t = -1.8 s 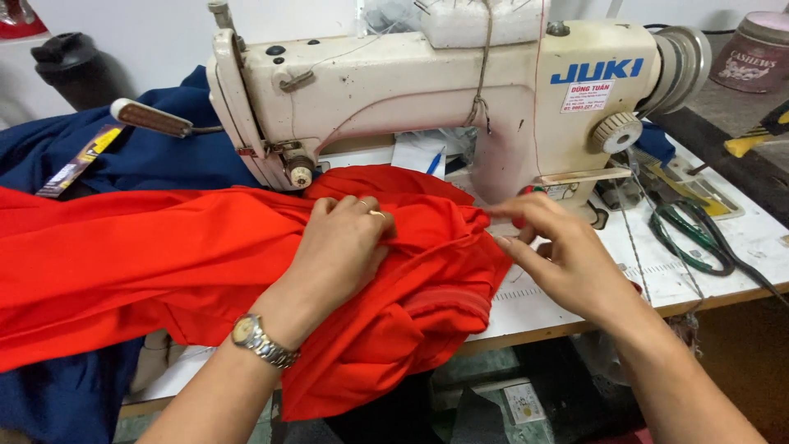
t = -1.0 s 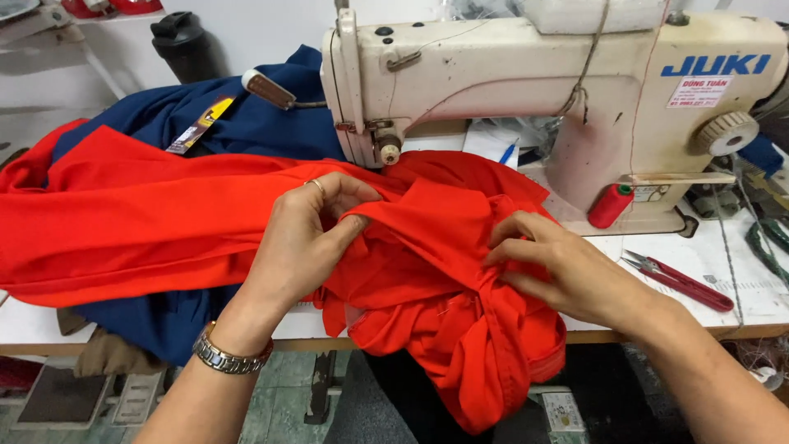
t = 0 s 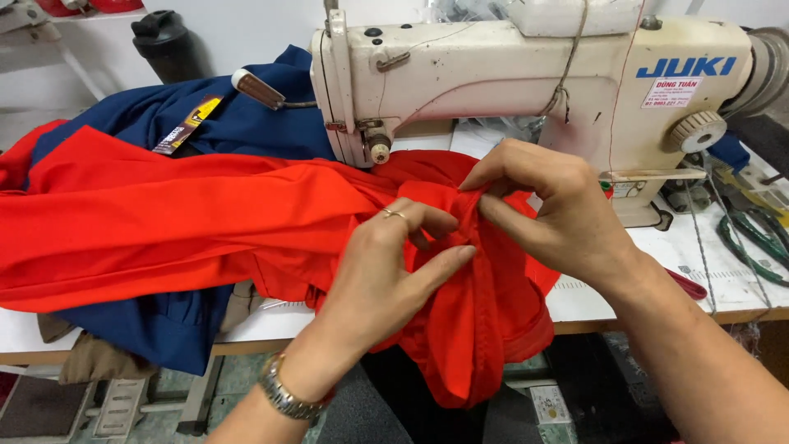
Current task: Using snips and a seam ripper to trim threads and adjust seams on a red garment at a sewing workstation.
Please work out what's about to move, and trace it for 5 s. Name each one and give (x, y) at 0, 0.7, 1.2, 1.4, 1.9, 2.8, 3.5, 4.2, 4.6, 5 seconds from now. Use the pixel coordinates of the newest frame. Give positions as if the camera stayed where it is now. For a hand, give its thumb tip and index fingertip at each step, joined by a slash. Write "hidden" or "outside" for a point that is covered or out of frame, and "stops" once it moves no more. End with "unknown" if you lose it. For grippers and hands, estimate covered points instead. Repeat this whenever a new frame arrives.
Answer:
red garment: (333, 241) (333, 238) (334, 237) (335, 237) (337, 236) (363, 230) (372, 235) (373, 238) (349, 235) (345, 236)
large green-handled scissors: (750, 228) (750, 228) (750, 228) (750, 228) (750, 228) (750, 228) (757, 234) outside (721, 260) (670, 316)
left hand: (466, 248)/(456, 235) (456, 239)/(462, 241) (459, 243)/(452, 249) (506, 283)/(462, 259) (443, 254)/(450, 229) (488, 241)/(485, 255) (477, 248)/(476, 252) (473, 255)/(475, 243) (467, 238)/(460, 248) (476, 257)/(475, 258)
right hand: (487, 196)/(468, 193) (470, 212)/(461, 216) (458, 202)/(455, 211) (463, 196)/(460, 205) (505, 228)/(483, 220) (507, 227)/(501, 227) (777, 258)/(774, 223) outside (719, 308)/(718, 305) (681, 342)/(682, 341)

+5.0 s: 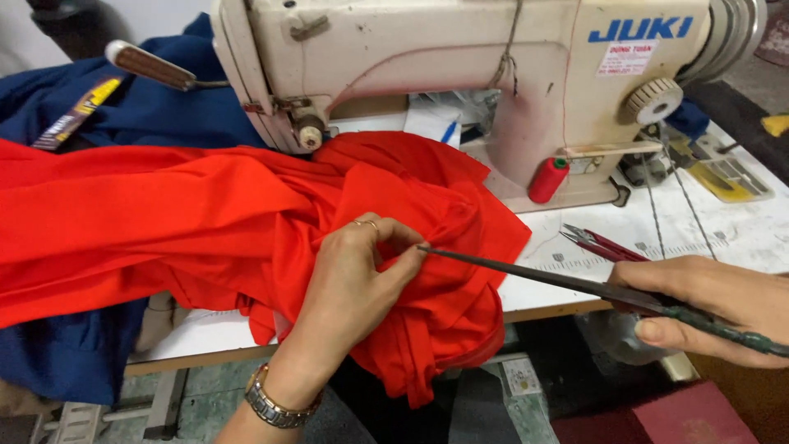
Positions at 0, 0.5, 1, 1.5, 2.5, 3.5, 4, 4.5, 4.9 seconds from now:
large green-handled scissors: (629, 297) (643, 310) (631, 305) (640, 298) (622, 305) (615, 311) (615, 312) (619, 311) (622, 309)
left hand: (423, 249)/(423, 249) (424, 247)/(427, 243) (423, 263)/(413, 248) (421, 265)/(410, 248) (420, 262)/(409, 246) (415, 268)/(411, 251) (421, 262)/(413, 243) (425, 259)/(422, 237) (427, 254)/(430, 244)
right hand: (638, 328)/(640, 323) (656, 339)/(652, 340) (658, 341)/(641, 338) (668, 335)/(660, 333) (638, 343)/(630, 332) (637, 345)/(639, 350) (640, 345)/(632, 351) (642, 349)/(633, 349) (647, 347)/(642, 343)

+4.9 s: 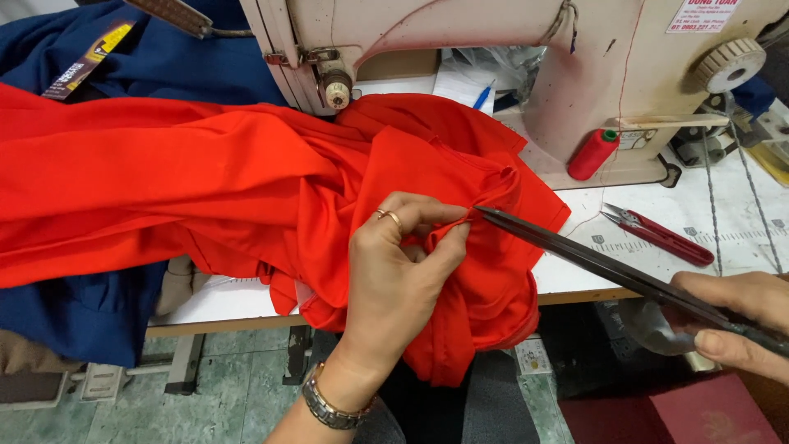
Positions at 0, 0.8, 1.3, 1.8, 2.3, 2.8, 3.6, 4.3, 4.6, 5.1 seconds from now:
red garment: (298, 205) (299, 204) (297, 204) (297, 205) (297, 204) (299, 203) (299, 203) (301, 202) (302, 204) (352, 208)
large green-handled scissors: (666, 296) (689, 292) (686, 290) (686, 292) (687, 293) (692, 287) (698, 284) (697, 289) (787, 280) outside
left hand: (464, 227)/(468, 216) (467, 233)/(470, 231) (472, 238)/(475, 234) (470, 244)/(474, 240) (476, 248)/(477, 249) (474, 247)/(476, 246) (476, 251)/(480, 248) (478, 252)/(482, 253) (474, 250)/(477, 242) (472, 251)/(474, 237)
right hand: (691, 337)/(683, 332) (697, 339)/(701, 290) (692, 338)/(698, 299) (721, 351)/(702, 317) (716, 349)/(703, 320) (710, 347)/(701, 296) (712, 342)/(703, 287) (700, 336)/(716, 310) unknown

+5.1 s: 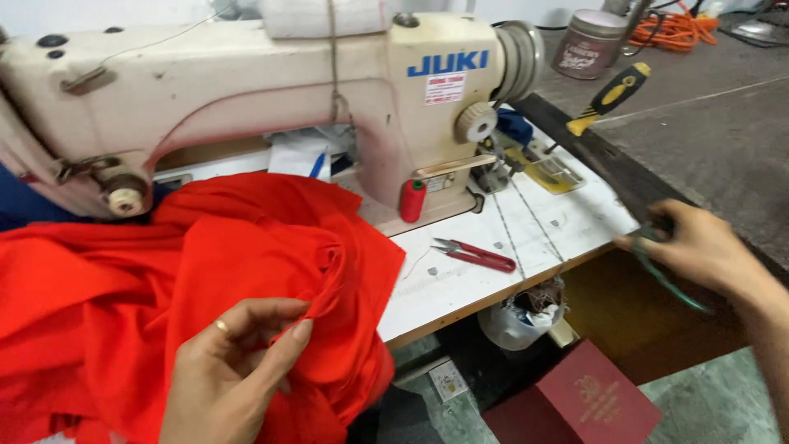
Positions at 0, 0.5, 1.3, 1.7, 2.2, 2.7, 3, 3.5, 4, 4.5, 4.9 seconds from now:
red garment: (154, 323) (155, 317) (59, 350) (65, 345) (67, 349) (65, 351) (66, 349) (66, 348) (62, 349) (75, 345) (81, 345)
large green-handled scissors: (647, 228) (546, 175) (521, 198) stops
left hand: (304, 326)/(307, 310) (294, 322)/(310, 309) (293, 330)/(305, 324) (304, 354)/(308, 332) (286, 340)/(291, 332) (330, 334)/(311, 326) (303, 315)/(305, 323) (295, 319)/(304, 329) (309, 312)/(312, 316) (342, 339)/(331, 312) (342, 326)/(346, 305)
right hand: (618, 241)/(645, 220) (534, 187)/(552, 171) (324, 322)/(296, 308) (352, 280)/(341, 273) (344, 296)/(335, 290) (343, 306)/(321, 289) (342, 301)/(325, 287) (342, 299)/(325, 287) (342, 305)/(334, 304) (350, 295)/(349, 298) (372, 277)/(374, 281)

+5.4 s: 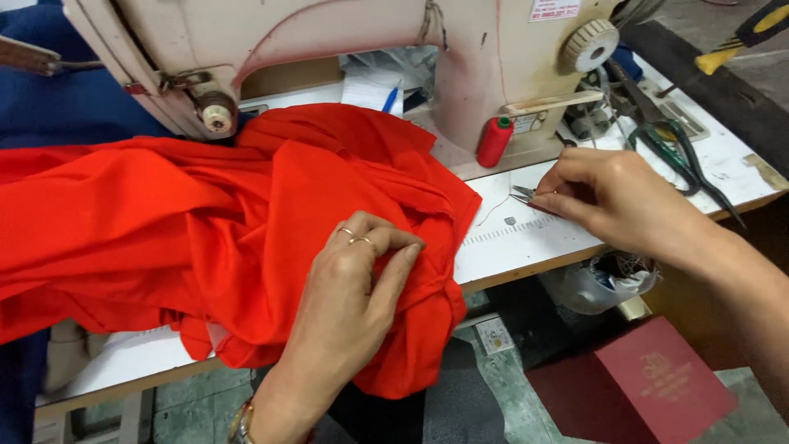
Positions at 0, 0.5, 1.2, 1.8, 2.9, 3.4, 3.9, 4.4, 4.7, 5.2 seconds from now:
red thread snips: (561, 202) (556, 203) (535, 231) (478, 267) (505, 234) (498, 239) (500, 236) (511, 238) (526, 231) (530, 232)
left hand: (413, 249)/(422, 249) (405, 246)/(409, 256) (429, 254)/(432, 263) (425, 251)/(428, 255) (435, 245)/(437, 239) (449, 256)/(450, 243) (452, 255)/(446, 249) (432, 247)/(427, 253) (438, 259)/(436, 254) (450, 258)/(459, 262)
right hand: (535, 205)/(544, 206) (562, 216)/(546, 191) (528, 248)/(521, 215) (463, 284)/(475, 265) (465, 244)/(471, 262) (459, 250)/(462, 264) (462, 247)/(477, 267) (496, 257)/(496, 235) (510, 248)/(514, 227) (512, 246)/(518, 232)

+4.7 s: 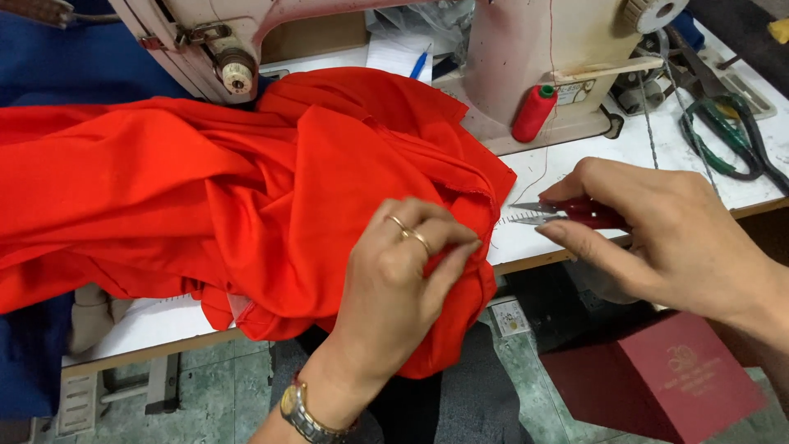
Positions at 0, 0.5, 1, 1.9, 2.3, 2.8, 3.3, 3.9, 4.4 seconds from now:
red garment: (212, 212) (218, 209) (215, 209) (219, 207) (220, 206) (222, 205) (223, 206) (219, 206) (229, 209)
red thread snips: (570, 215) (575, 217) (570, 221) (538, 235) (537, 238) (531, 237) (524, 235) (599, 174) (612, 171)
left hand: (470, 242)/(468, 237) (484, 241)/(493, 247) (462, 231)/(468, 230) (466, 241)/(468, 234) (468, 242)/(468, 236) (487, 254)/(472, 248) (484, 254)/(471, 251) (480, 254)/(469, 256) (567, 212)/(555, 213)
right hand: (550, 233)/(555, 210) (553, 232)/(560, 216) (545, 246)/(555, 218) (509, 250)/(530, 217) (510, 256)/(527, 222) (506, 257)/(523, 221) (502, 253)/(522, 221) (570, 188)/(588, 169) (592, 176)/(603, 158)

